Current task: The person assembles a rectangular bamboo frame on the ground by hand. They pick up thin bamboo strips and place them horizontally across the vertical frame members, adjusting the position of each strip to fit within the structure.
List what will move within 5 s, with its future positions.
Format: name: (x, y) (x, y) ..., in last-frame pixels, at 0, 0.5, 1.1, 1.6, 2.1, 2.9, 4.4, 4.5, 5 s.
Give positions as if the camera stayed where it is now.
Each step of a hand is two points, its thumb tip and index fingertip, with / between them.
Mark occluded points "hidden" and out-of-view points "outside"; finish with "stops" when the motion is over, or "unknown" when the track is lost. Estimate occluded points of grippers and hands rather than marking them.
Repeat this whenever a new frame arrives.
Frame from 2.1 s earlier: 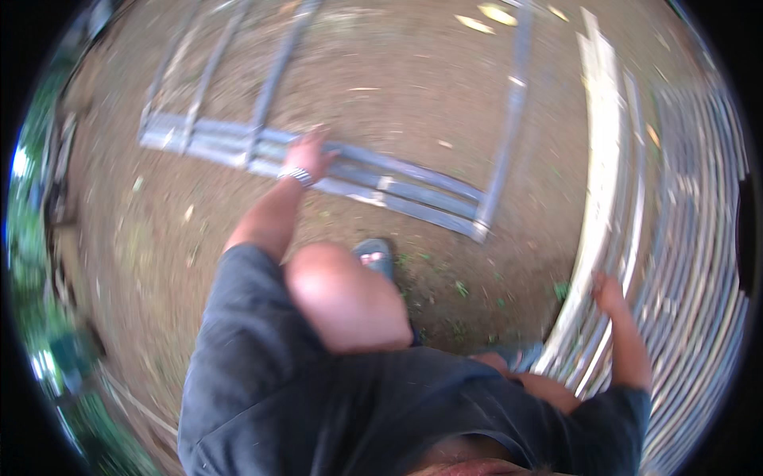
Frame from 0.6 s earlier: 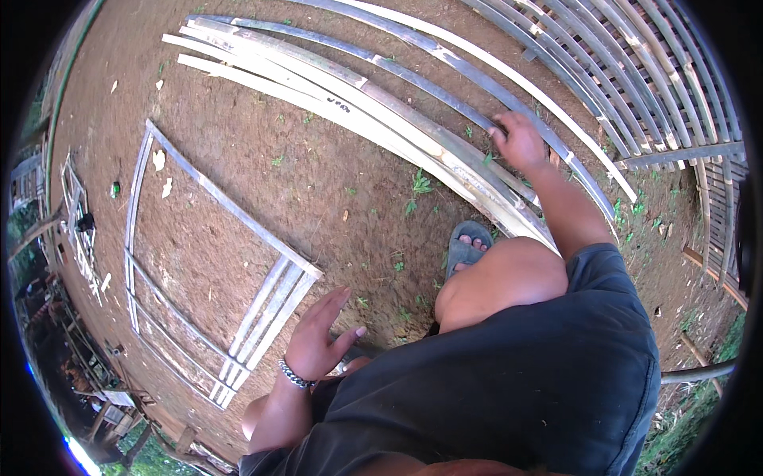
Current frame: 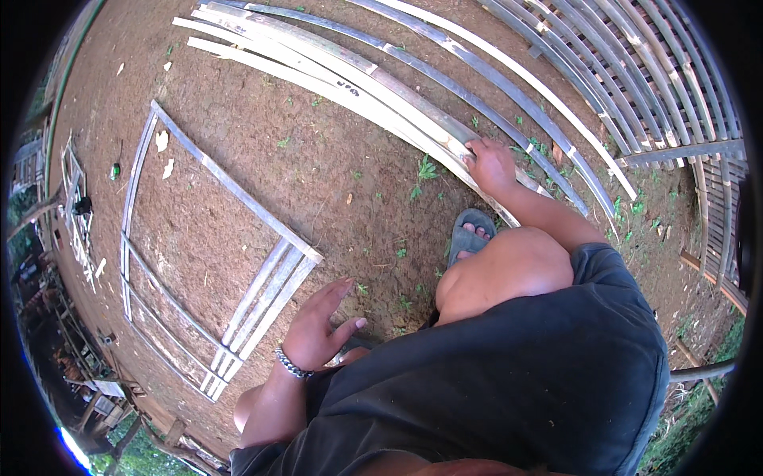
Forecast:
long bamboo strip with gray face and pale underside: hidden (381, 111) (388, 95) (383, 80) (382, 75) (367, 47) (263, 250) stops
pale greenish-tan bamboo strip: (399, 89) (284, 47) stops
left hand: (361, 325)/(348, 283) (358, 323)/(344, 284) (359, 317)/(347, 277) (364, 312)/(348, 274) (363, 314)/(349, 276) (354, 321)/(336, 278) (244, 288)/(221, 274) (241, 292)/(220, 276) (238, 280)/(235, 271)
right hand: (466, 161)/(470, 147) (467, 171)/(462, 166) (474, 158)/(467, 140) (472, 143)/(469, 152) (470, 143)/(470, 143) (489, 145)/(492, 141) (404, 164)/(406, 147) (404, 165)/(406, 147) (381, 157)/(377, 141)

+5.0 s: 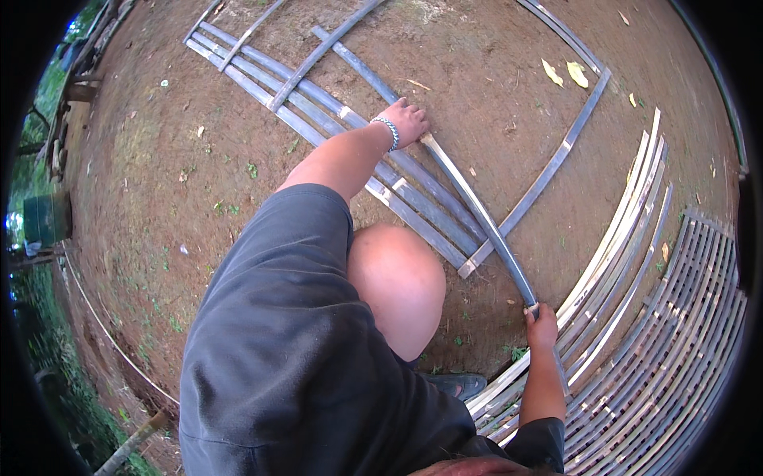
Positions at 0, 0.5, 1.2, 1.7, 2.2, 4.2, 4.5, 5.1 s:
long bamboo strip with gray face and pale underside: (451, 170) (395, 126) (352, 90) (349, 84) (336, 80) (376, 112) (365, 104) (361, 103)
left hand: (412, 131)/(421, 125) (357, 107)/(364, 90) (394, 135)/(410, 121) (375, 119)/(388, 106) (373, 121)/(382, 100) (392, 138)/(408, 125) stops
right hand: (527, 312)/(538, 309) (506, 253)/(518, 239) (470, 195)/(487, 170) (525, 274)/(542, 255) (518, 261)/(526, 244) (494, 230)/(499, 215) stops

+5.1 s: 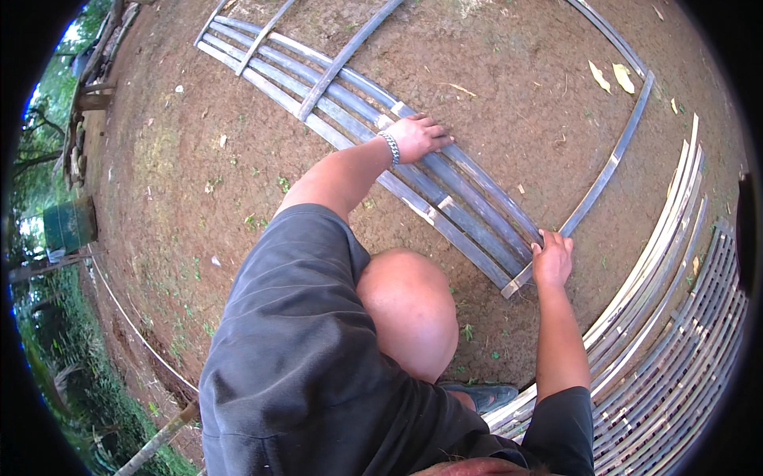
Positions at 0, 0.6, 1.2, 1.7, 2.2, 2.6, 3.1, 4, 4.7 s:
long bamboo strip with gray face and pale underside: (399, 108) (413, 117) (398, 103) stops
left hand: (431, 147)/(452, 138) (434, 147)/(448, 135) (447, 180)/(441, 136) (452, 186)/(453, 143) (451, 188)/(451, 146) (441, 205)/(445, 161) (388, 213)/(387, 178) (528, 143)/(505, 123) (517, 101)/(496, 87)
right hand: (536, 247)/(544, 231) (536, 247)/(543, 232) (531, 261)/(543, 239) (511, 284)/(524, 262) (510, 292)/(524, 269) (556, 334)/(571, 311) (525, 430)/(537, 420) (586, 386)/(601, 370) (564, 369)/(575, 351)

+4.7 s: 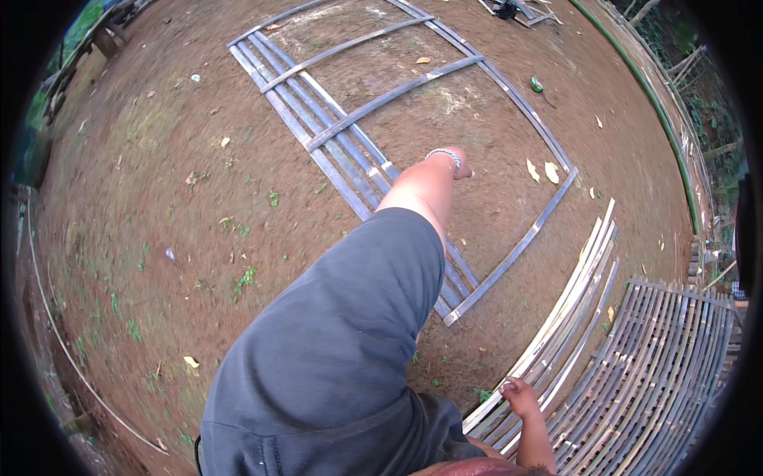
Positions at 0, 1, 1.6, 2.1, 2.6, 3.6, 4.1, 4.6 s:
left hand: (472, 177)/(458, 167) (484, 191)/(467, 182) (485, 191)/(468, 182) (485, 194)/(467, 184) (482, 196)/(465, 183) (482, 194)/(464, 186) (484, 194)/(466, 185) (487, 194)/(471, 185)
right hand: (500, 392)/(507, 379) (495, 400)/(502, 390) (488, 401)/(496, 390) stops

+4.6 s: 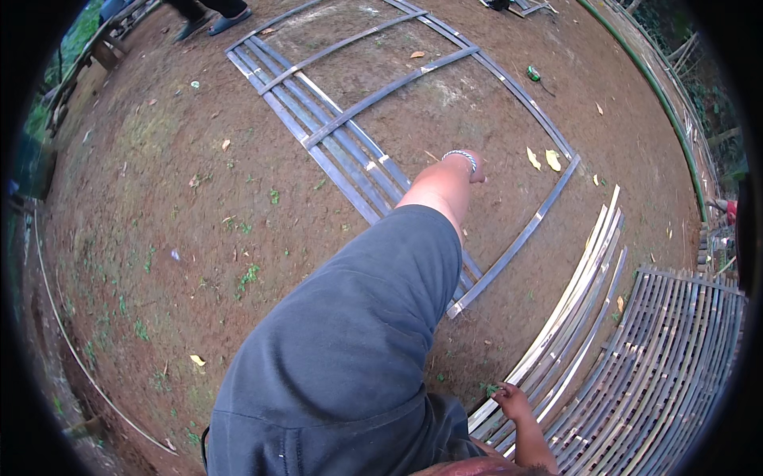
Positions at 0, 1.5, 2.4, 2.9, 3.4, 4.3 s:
left hand: (486, 182)/(470, 174) (481, 181)/(463, 172) (458, 182)/(448, 166) (425, 163)/(420, 148) (457, 193)/(454, 174) (453, 218)/(454, 197)
right hand: (491, 397)/(498, 385) (487, 397)/(495, 385) (497, 385)/(504, 375) (523, 435)/(528, 427) (466, 432)/(473, 432) (462, 418)/(475, 412)

